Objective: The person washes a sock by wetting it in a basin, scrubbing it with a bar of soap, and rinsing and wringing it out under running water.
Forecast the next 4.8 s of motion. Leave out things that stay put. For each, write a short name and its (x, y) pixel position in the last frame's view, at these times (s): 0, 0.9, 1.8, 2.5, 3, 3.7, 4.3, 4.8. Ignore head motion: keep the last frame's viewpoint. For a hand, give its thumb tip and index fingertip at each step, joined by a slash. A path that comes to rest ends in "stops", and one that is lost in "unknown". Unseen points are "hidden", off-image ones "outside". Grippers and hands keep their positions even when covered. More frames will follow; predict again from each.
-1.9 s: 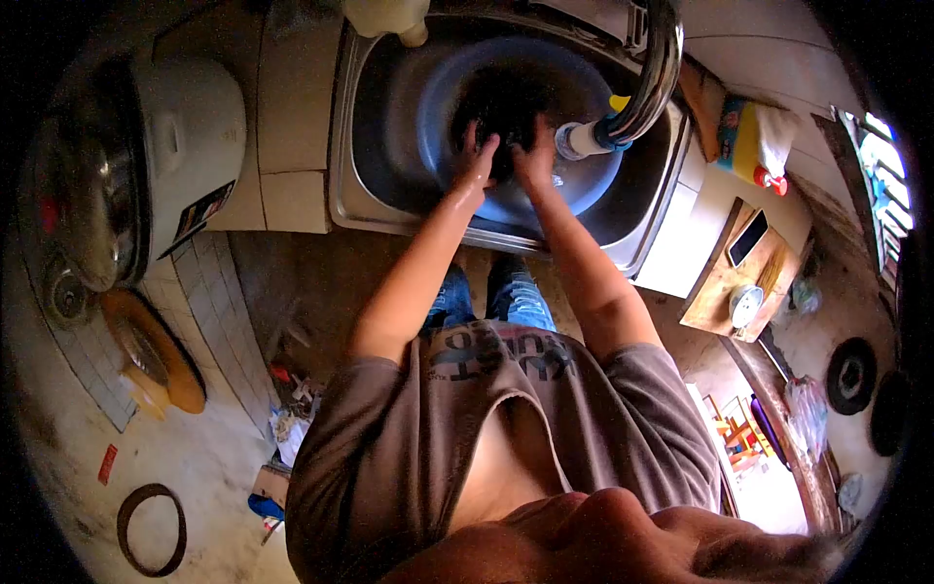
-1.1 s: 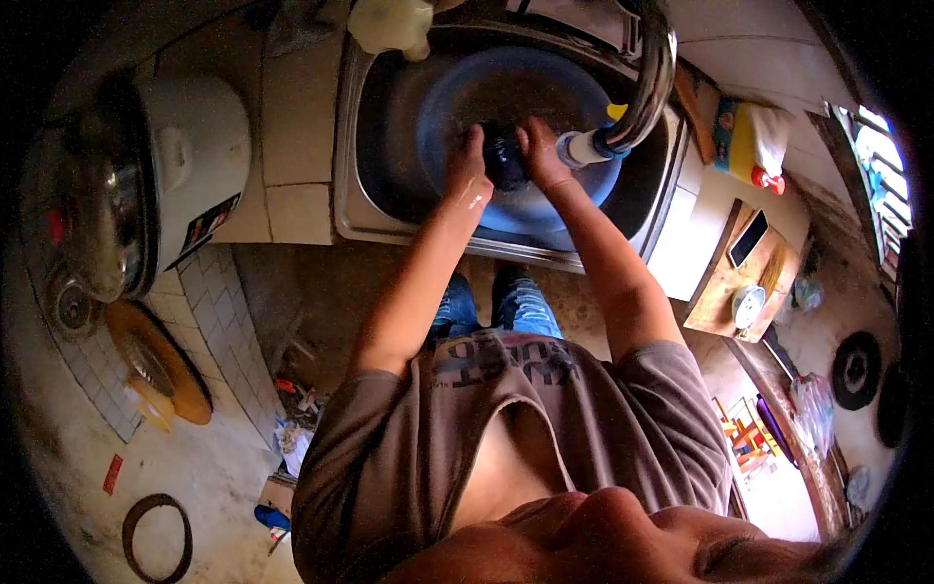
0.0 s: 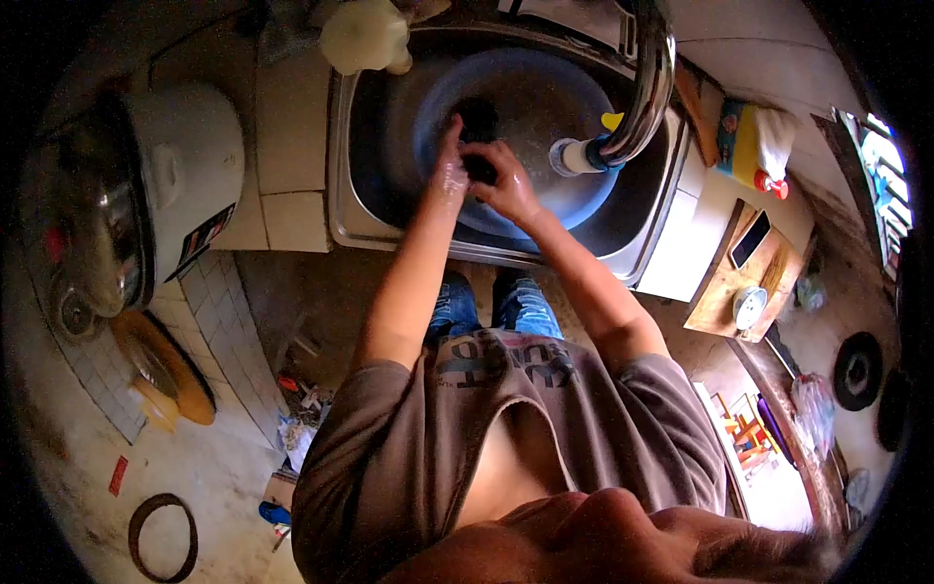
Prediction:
dark maroon sock: (477, 134) (509, 135) (490, 142) (505, 162) (511, 151) (481, 160) (462, 154) (498, 128)
left hand: (452, 115)/(473, 120) (484, 146)/(465, 113) (485, 142)/(501, 139) (491, 134)/(502, 137) (513, 152)/(500, 133) (469, 102)/(496, 110) (450, 121)/(463, 130) (490, 155)/(495, 124)
right hand: (473, 186)/(469, 149) (544, 144)/(557, 115) (475, 185)/(481, 169) (505, 130)/(514, 124) (536, 148)/(537, 138) (472, 210)/(469, 190) (463, 174)/(470, 166) (515, 148)/(514, 120)

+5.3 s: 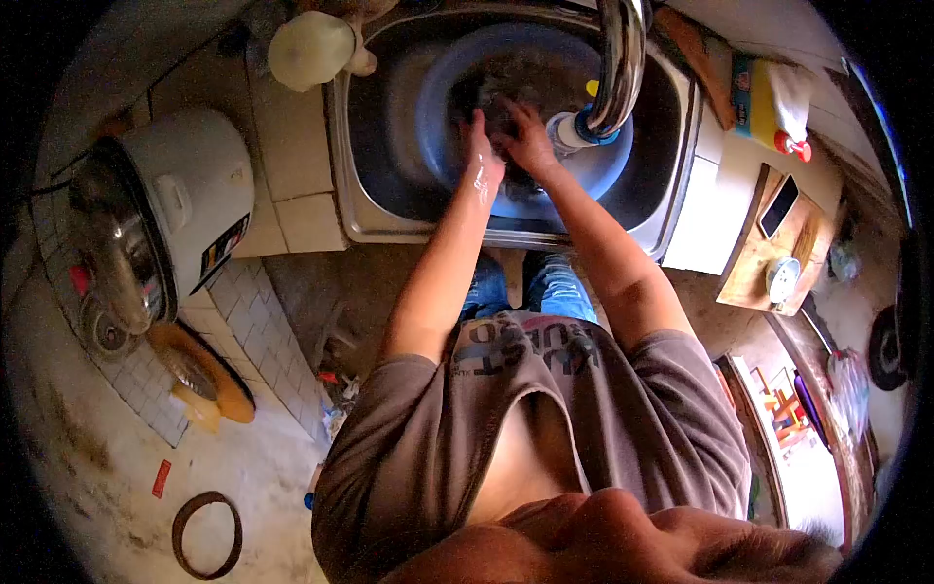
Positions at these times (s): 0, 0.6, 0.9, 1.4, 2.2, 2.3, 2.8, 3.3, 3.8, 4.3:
dark maroon sock: (492, 112) (467, 157) (505, 123) (516, 115) (539, 157) (552, 163) (570, 156) (539, 157) (436, 158) (419, 160)
blue plastic basin: (524, 123) (524, 123) (524, 123) (524, 123) (524, 123) (524, 123) (524, 123) (524, 123) (517, 125) (499, 138)
left hand: (474, 110)/(484, 108) (455, 118)/(473, 122) (467, 112)/(451, 101) (480, 122)/(478, 96) (537, 156)/(562, 169) (552, 158)/(578, 175) (594, 174)/(588, 181) (546, 184)/(525, 163) (446, 180)/(433, 166) (428, 194)/(415, 150)
right hand: (497, 131)/(506, 98) (471, 138)/(482, 125) (546, 107)/(561, 86) (560, 120)/(561, 96) (593, 125)/(556, 111) (585, 115)/(534, 109) (568, 111)/(560, 102) (553, 140)/(563, 126) (605, 159)/(622, 144) (558, 165)/(554, 144)

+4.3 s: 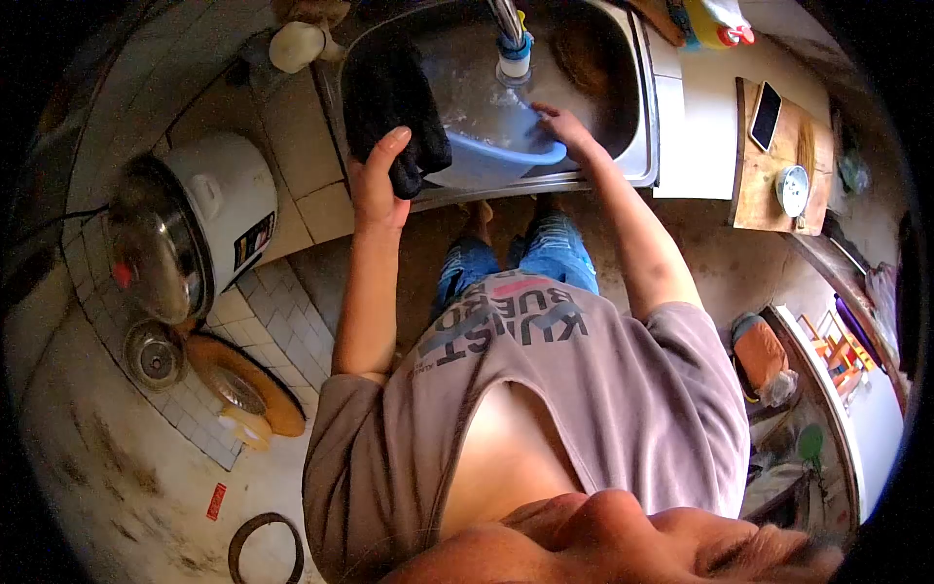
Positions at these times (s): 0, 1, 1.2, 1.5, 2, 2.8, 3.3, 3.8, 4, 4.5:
dark maroon sock: (394, 114) (419, 145) (421, 144) (423, 141) (413, 136) (395, 157) (421, 135) (490, 201) (548, 171) (624, 102)
left hand: (404, 135)/(392, 111) (430, 159)/(413, 149) (436, 157)/(415, 149) (443, 151)/(408, 146) (438, 161)/(412, 141) (429, 172)/(432, 160) (458, 162)/(436, 135) (456, 199)/(450, 156) (490, 187)/(486, 134) (659, 158)/(676, 116)
right hand: (538, 119)/(530, 103) (547, 10)/outside outside outside (512, 132)/(506, 126) (361, 135)/(355, 108) (403, 131)/(415, 105) (538, 204)/(537, 147) (623, 185)/(614, 145) (639, 120)/(633, 97)

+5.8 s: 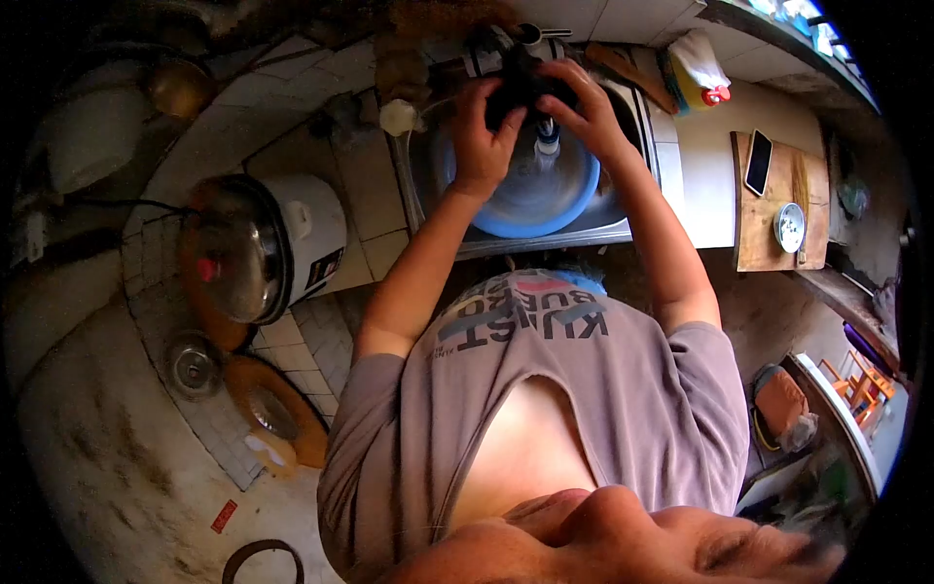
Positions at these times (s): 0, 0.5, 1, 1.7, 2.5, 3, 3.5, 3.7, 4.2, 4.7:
dark maroon sock: (520, 91) (599, 83) (548, 40) (550, 63) (549, 67) (545, 71) (526, 101) (513, 96) (481, 79) (494, 78)
left hand: (520, 108)/(496, 80) (501, 93)/(502, 83) (500, 58)/(498, 43) (503, 64)/(505, 41) (514, 71)/(511, 45) (514, 74)/(511, 45) (526, 109)/(509, 97) (502, 106)/(478, 87) (454, 78)/(443, 65) (478, 66)/(472, 46)
right hand: (539, 102)/(540, 71) (623, 79)/(630, 73) (545, 52)/(542, 24) (549, 72)/(556, 51) (558, 87)/(561, 62) (557, 60)/(555, 46) (548, 96)/(544, 83) (551, 91)/(544, 83) (520, 91)/(507, 61) (518, 83)/(493, 67)

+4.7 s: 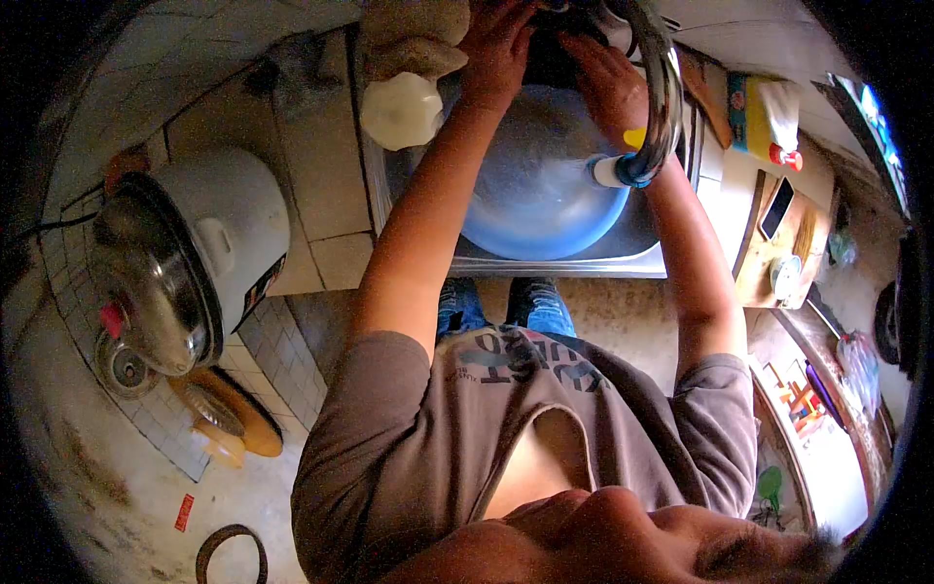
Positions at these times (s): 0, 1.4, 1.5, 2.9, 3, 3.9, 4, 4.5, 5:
dark maroon sock: (552, 53) (517, 53) (520, 55) (547, 61) (549, 60) (576, 74) (578, 77) (593, 52) (588, 71)
left hand: (528, 26)/outside (475, 13)/(475, 5) outside (529, 2)/outside outside (522, 57)/(544, 40) (536, 54)/(559, 45) (616, 72)/(598, 36) (586, 77)/(582, 46)
right hand: (583, 69)/(559, 37) (543, 63)/(510, 25) (546, 69)/(515, 30) (765, 161)/(669, 60) (692, 82)/(636, 49) (603, 73)/(587, 47) (607, 83)/(594, 57) (639, 101)/(639, 86) (605, 98)/(607, 85)

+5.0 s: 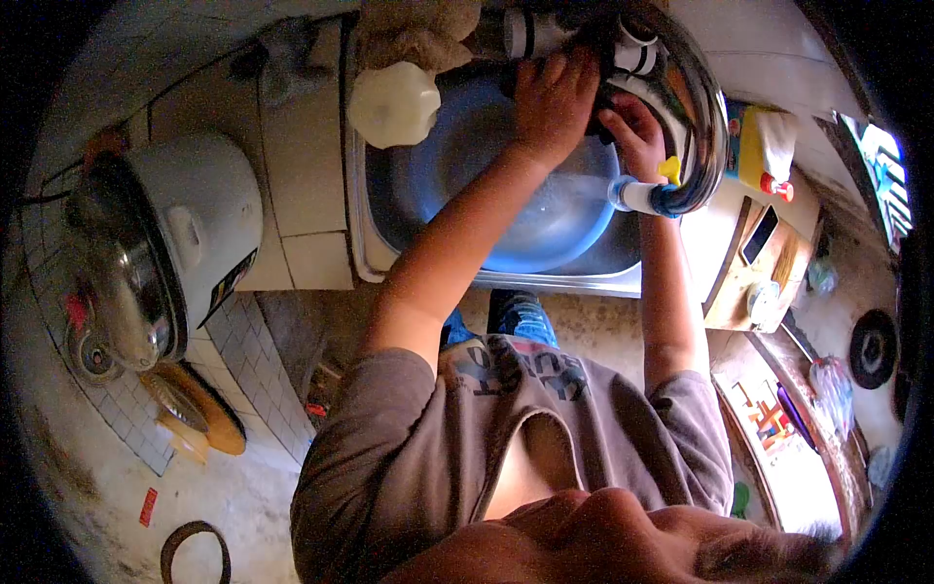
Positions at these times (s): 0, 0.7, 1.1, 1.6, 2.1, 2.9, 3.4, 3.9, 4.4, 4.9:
dark maroon sock: (590, 85) (523, 177) (500, 166) (501, 166) (502, 169) (473, 161) (467, 164) (483, 157) (489, 156) (480, 160)
left hand: (588, 90)/(588, 58) (490, 222)/(503, 217) (465, 198)/(479, 195) (465, 166)/(476, 157) (452, 154)/(436, 129) (449, 159)/(477, 153) (451, 146)/(476, 141) (479, 186)/(458, 153) (465, 152)/(446, 142) (460, 152)/(485, 154)
right hand: (603, 113)/(606, 101) (689, 91)/(681, 71) (700, 94)/(703, 73) (531, 183)/(536, 151) (550, 207)/(562, 182) (440, 200)/(457, 193) (448, 184)/(459, 179) (525, 162)/(530, 136) (504, 147)/(528, 128) (463, 166)/(478, 165)

